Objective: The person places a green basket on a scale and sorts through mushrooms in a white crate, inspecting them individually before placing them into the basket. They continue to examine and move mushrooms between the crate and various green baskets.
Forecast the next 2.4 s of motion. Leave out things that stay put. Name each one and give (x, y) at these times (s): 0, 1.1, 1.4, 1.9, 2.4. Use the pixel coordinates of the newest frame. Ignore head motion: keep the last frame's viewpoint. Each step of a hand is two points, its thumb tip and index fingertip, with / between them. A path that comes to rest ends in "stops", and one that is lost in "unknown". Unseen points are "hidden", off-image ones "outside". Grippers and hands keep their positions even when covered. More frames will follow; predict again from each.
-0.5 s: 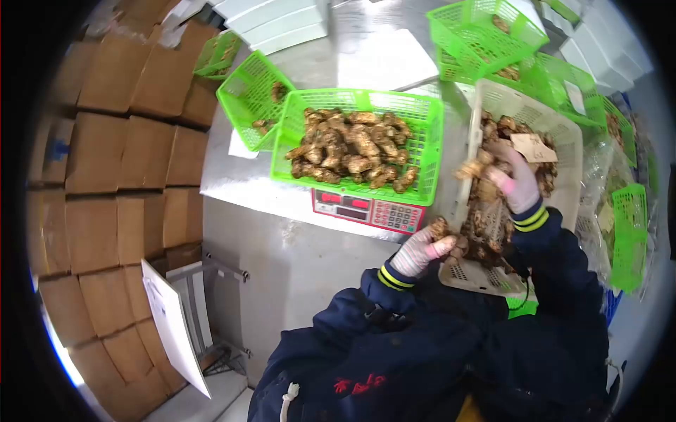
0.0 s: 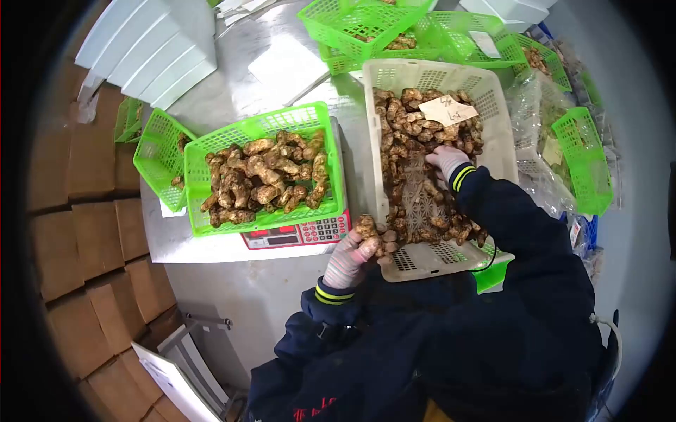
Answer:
bunch of brown mushrooms: (374, 235) (375, 244) (373, 241) (377, 237) (413, 226)
brown mushroom: hidden hidden (424, 171) (423, 195) (586, 159)
left hand: (373, 243)/(380, 224) (378, 252)/(384, 231) (375, 254)/(384, 228) (377, 247)/(381, 225) (410, 236)/(414, 212)
right hand: (438, 163)/(434, 159) (447, 172)/(443, 165) (445, 164)/(427, 162) (429, 204)/(414, 175) (592, 157)/(586, 150)

